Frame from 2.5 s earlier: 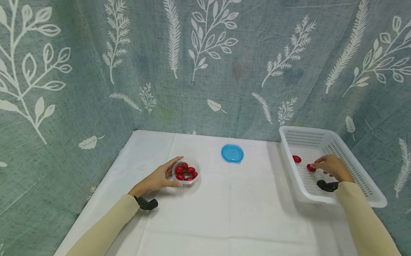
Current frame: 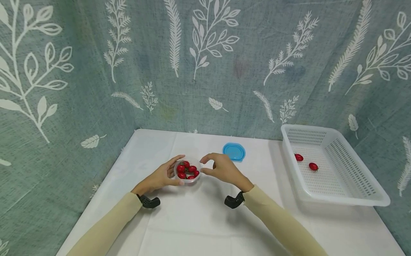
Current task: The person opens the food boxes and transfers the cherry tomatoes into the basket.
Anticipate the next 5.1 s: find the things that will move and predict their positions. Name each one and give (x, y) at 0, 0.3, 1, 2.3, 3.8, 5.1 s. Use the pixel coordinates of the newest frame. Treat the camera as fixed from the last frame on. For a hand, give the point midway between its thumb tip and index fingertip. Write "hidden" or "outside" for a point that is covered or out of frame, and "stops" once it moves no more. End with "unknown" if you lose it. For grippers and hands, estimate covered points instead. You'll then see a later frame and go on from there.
small red cherry tomato: (186, 164) (186, 164) (186, 164) (186, 165) (196, 161) (248, 142)
right hand: (193, 166) (184, 173) (177, 176) (178, 171) (185, 162) (238, 143)

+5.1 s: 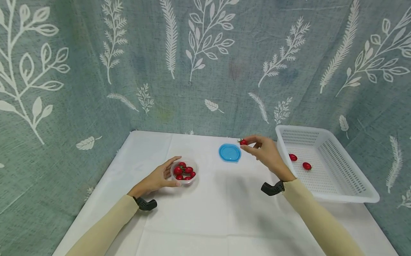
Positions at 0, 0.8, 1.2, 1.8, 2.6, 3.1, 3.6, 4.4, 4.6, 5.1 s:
small red cherry tomato: (243, 142) (280, 139) (297, 139) (310, 147) (319, 158) (314, 165) stops
right hand: (234, 144) (271, 139) (287, 140) (302, 147) (312, 161) (307, 156) (291, 147) (261, 141) (253, 140) (229, 145)

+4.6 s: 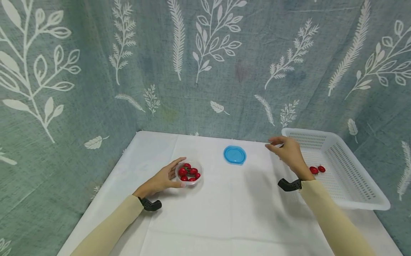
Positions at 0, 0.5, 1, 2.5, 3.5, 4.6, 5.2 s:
red cherry tomato with green stem: (182, 172) (182, 172) (182, 172) (182, 172) (186, 169) (194, 161) (216, 151)
right hand: (259, 143) (234, 147) (210, 158) (176, 176) (174, 174) (184, 162) (205, 153)

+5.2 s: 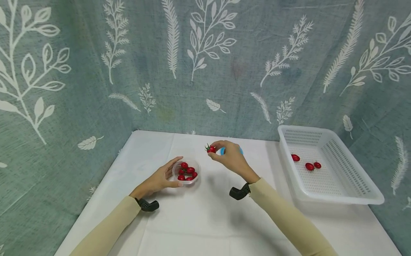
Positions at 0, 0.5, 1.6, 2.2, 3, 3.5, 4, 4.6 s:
red cherry tomato with green stem: (212, 149) (234, 145) (283, 144) (295, 147) (310, 159) (310, 167) (320, 193) (320, 193)
right hand: (201, 152) (224, 145) (271, 144) (284, 146) (298, 157) (300, 165) (303, 160) (284, 149)

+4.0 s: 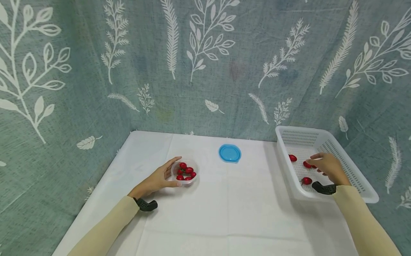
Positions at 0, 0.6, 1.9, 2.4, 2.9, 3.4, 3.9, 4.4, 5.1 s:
right hand: (300, 160) (281, 149) (226, 154) (203, 164) (188, 172) (176, 181) stops

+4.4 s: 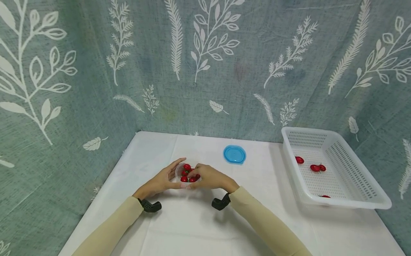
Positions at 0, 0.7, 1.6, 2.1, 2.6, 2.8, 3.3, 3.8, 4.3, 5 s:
red cherry tomato with green stem: (193, 179) (190, 179) (198, 169) (215, 158) (237, 148) (246, 146) (266, 143) (287, 143) (301, 142) (312, 155)
right hand: (180, 184) (181, 182) (189, 170) (205, 160) (227, 150) (235, 148) (255, 145) (276, 143) (290, 142) (303, 155)

